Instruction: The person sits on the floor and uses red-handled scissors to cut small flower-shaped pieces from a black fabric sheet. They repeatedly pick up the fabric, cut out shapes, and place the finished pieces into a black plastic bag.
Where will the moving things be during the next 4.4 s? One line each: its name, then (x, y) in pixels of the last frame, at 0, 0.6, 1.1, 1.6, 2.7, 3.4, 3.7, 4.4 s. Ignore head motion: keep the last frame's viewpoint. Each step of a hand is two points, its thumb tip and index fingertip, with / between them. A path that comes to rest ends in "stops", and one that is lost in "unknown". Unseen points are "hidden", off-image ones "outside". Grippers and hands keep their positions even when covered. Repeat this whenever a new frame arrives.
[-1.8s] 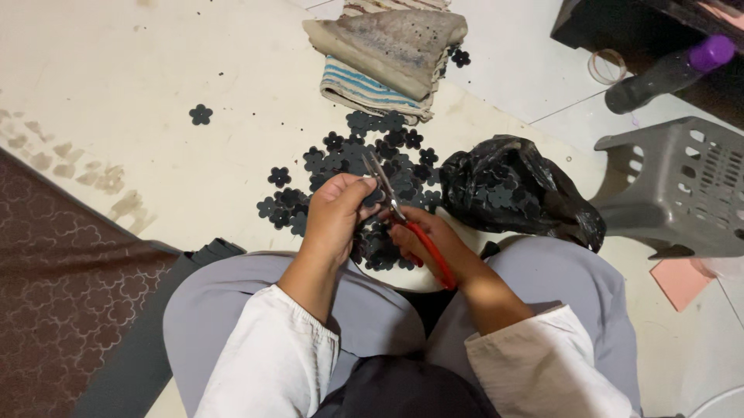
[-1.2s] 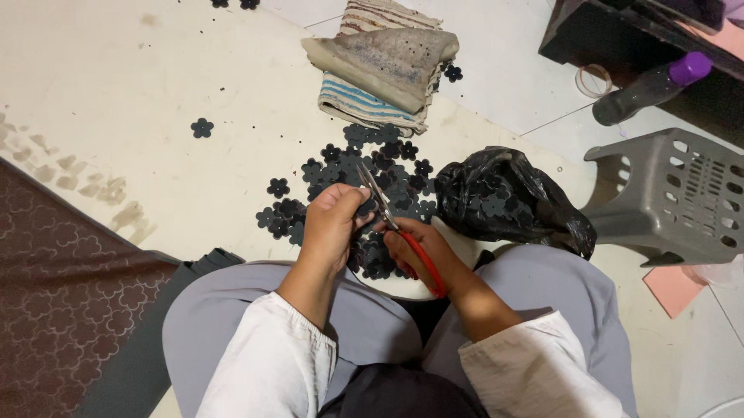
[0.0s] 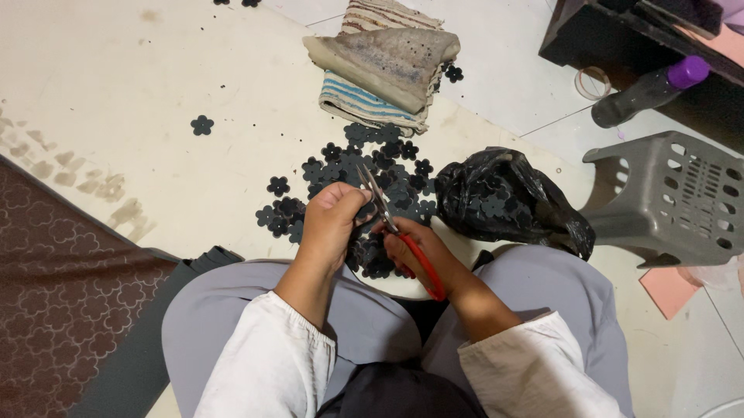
red-handled scissors: (391, 226) (402, 217) (398, 220) (389, 224) (389, 225) (416, 199) (420, 198) (530, 168)
black fabric flower: (366, 208) (372, 201) (368, 200) (363, 199) (360, 198) (388, 217) (394, 222) hidden
left hand: (364, 192)/(362, 200) (366, 189)/(367, 189) (365, 191)/(368, 190) (363, 189)/(362, 193) (362, 190)/(362, 192) (382, 212)/(382, 210) (385, 213)/(390, 208) (356, 209)/(350, 197)
right hand: (385, 240)/(375, 235) (402, 223)/(385, 222) (386, 237)/(391, 220) (386, 238)/(381, 230) (381, 234)/(384, 231) (396, 218)/(406, 189) (403, 212)/(420, 183) (496, 169)/(525, 154)

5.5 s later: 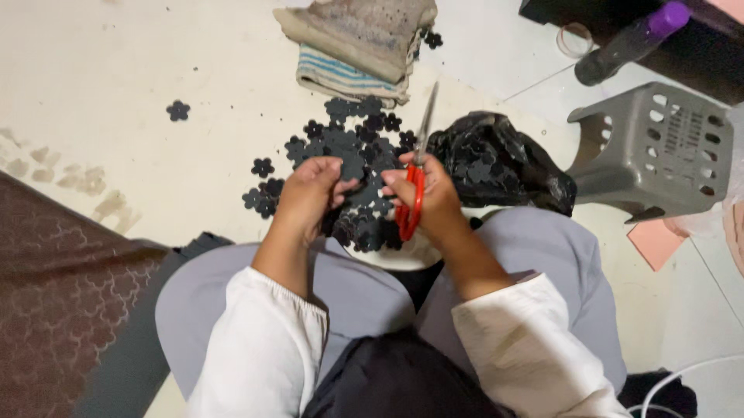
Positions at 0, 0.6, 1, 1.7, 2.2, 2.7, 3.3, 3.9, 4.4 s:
red-handled scissors: (417, 163) (397, 156) (422, 151) (423, 153) (423, 151) (424, 151) (498, 143) (470, 143) (417, 164)
black fabric flower: (351, 168) (357, 173) (370, 171) (373, 168) (371, 162) (376, 171) hidden hidden hidden
left hand: (339, 163)/(345, 162) (347, 154)/(355, 167) (365, 172)/(361, 166) (355, 166)/(360, 171) (360, 166)/(360, 162) (355, 165)/(354, 146) (313, 163)/(325, 133) (346, 199)/(340, 185) (350, 179)/(349, 167)
right hand: (393, 179)/(403, 163) (369, 176)/(382, 153) (395, 162)/(401, 149) (390, 169)/(406, 149) (398, 170)/(408, 147) (390, 170)/(405, 148) (473, 152)/(492, 133) (445, 156)/(462, 132) (383, 176)/(401, 149)

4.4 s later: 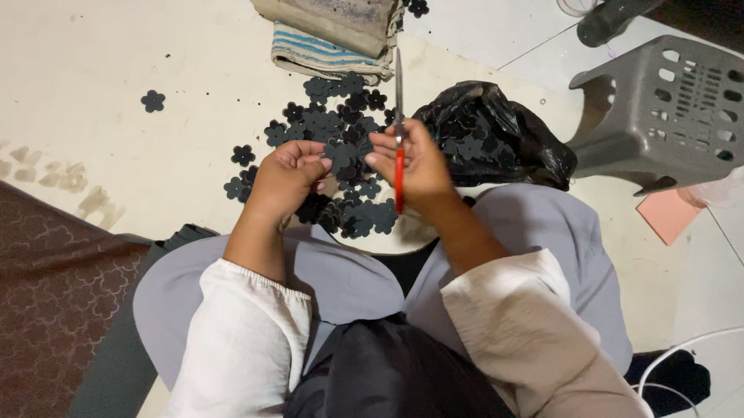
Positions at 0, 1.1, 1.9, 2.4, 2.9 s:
red-handled scissors: (400, 142) (409, 133) (408, 135) (403, 132) (372, 162)
black fabric flower: (341, 157) (349, 159) (347, 148) (343, 152) (323, 142)
left hand: (331, 162)/(329, 149) (339, 150)/(348, 149) (348, 147)/(349, 146) (348, 156)/(349, 150) (327, 136)/(335, 135)
right hand: (364, 157)/(383, 127) (371, 145)/(383, 132) (370, 148)/(385, 133) (364, 152)/(380, 128) (356, 184)/(359, 161)

